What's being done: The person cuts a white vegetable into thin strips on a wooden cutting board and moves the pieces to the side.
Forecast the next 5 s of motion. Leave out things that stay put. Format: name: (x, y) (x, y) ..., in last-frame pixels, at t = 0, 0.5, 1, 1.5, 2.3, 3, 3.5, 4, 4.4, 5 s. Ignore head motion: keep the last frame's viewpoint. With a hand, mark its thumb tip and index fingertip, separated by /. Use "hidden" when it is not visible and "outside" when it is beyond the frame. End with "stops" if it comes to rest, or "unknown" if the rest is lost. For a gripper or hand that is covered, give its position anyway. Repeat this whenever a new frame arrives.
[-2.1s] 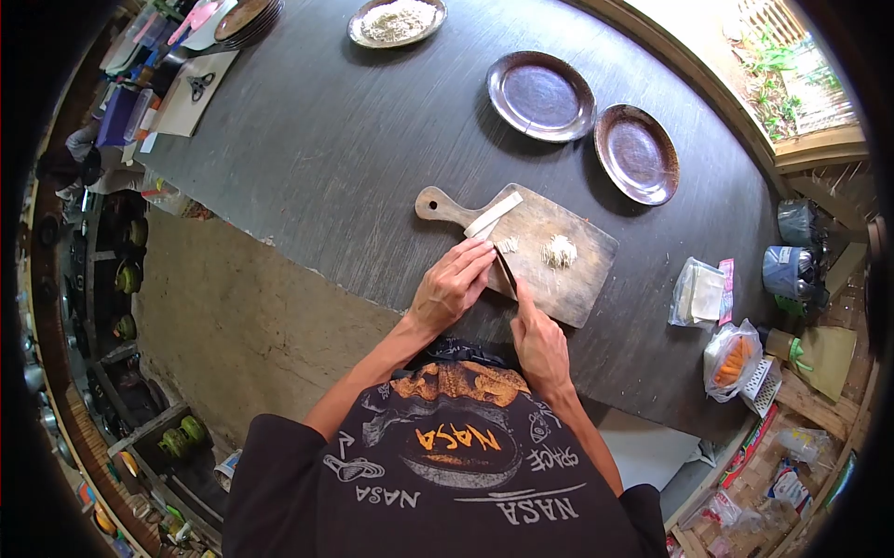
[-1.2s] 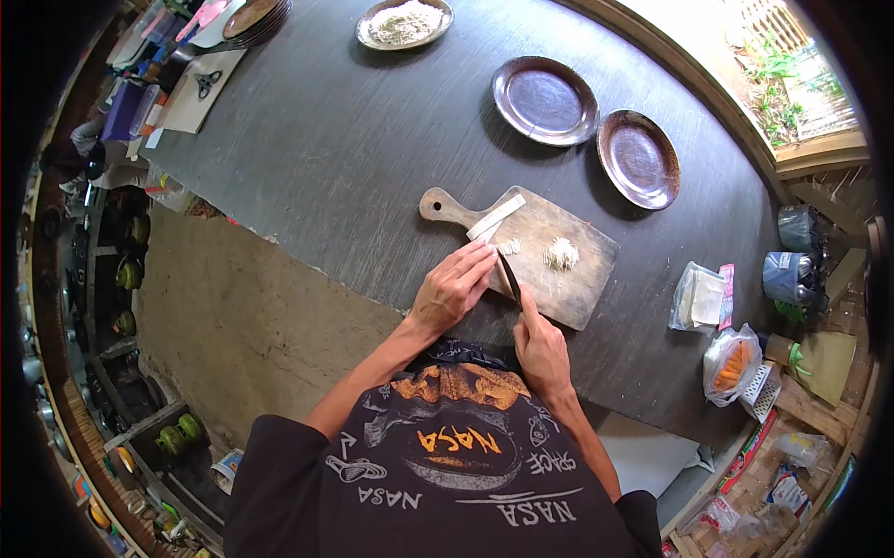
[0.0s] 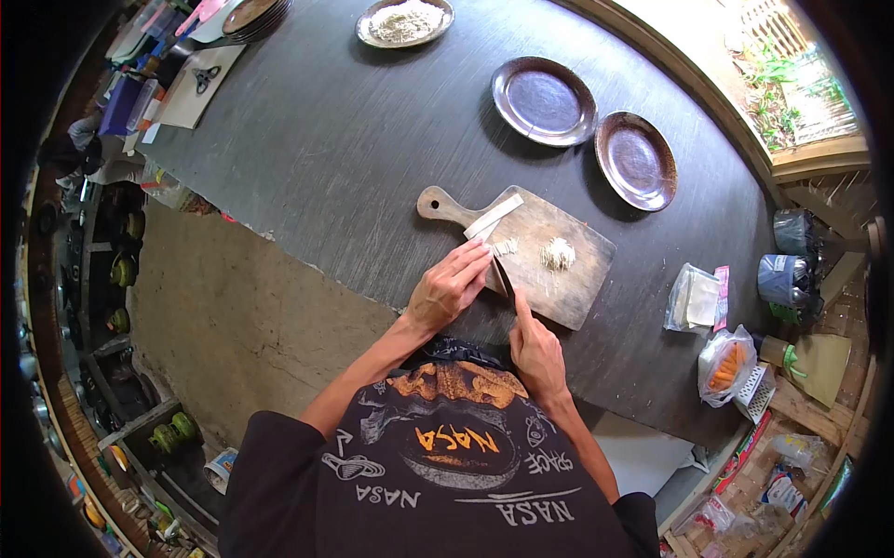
kitchen knife with dark blade: (504, 280) (501, 271) (502, 276) (503, 279) (501, 276) (502, 275) (512, 272) (517, 267) (540, 270) (510, 272)
small bunch of white vegetable slivers: (506, 247) (506, 247) (506, 247) (506, 247) (506, 247) (506, 247) (511, 245) (523, 243) (552, 250) (551, 251)
right hand: (512, 327)/(519, 283) (509, 313)/(516, 269) (511, 319)/(518, 276) (511, 324)/(518, 281) (511, 319)/(515, 276) (511, 318)/(518, 276) (521, 315)/(528, 274) (523, 309)/(534, 268) (542, 308)/(555, 271) (519, 311)/(526, 273)

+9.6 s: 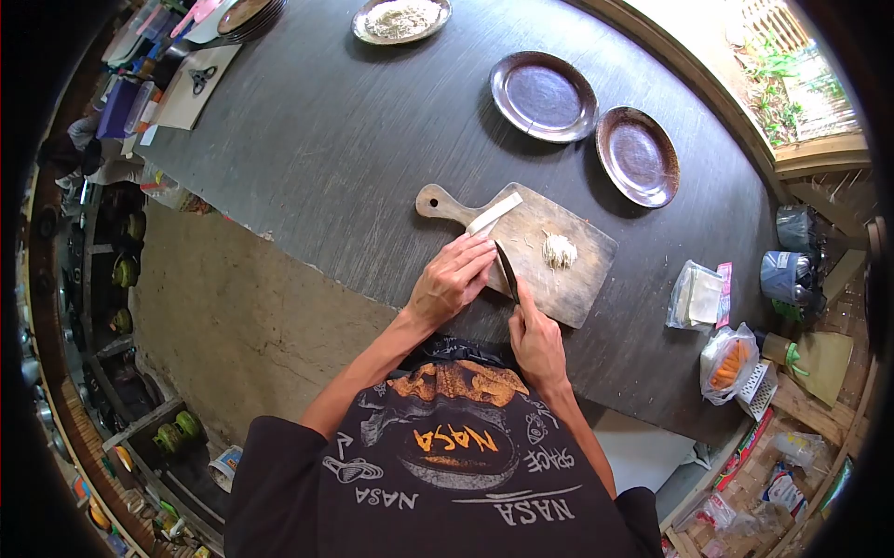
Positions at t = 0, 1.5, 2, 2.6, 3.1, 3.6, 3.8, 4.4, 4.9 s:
kitchen knife with dark blade: (507, 271) (513, 281) (505, 267) (527, 271) (545, 270) (541, 271) (540, 259) (542, 258) (538, 264)
long white vegetable strip: (494, 212) (494, 212) (494, 212) (502, 210) (505, 213) (500, 239) (503, 244) (500, 227) (509, 237)
left hand: (487, 266)/(493, 247) (486, 270)/(496, 251) (476, 258)/(487, 241) (487, 231)/(492, 214) (487, 228)/(497, 212) (480, 251)/(491, 236) (485, 257)/(494, 242) (487, 236)/(501, 212) (507, 243)/(516, 230)
right hand: (516, 313)/(521, 271) (521, 330)/(529, 287) (511, 311)/(525, 265) (516, 318)/(540, 281) (534, 315)/(558, 284) (533, 306)/(557, 275) (528, 297)/(556, 266) (542, 291)/(556, 257) (540, 298)/(552, 262)

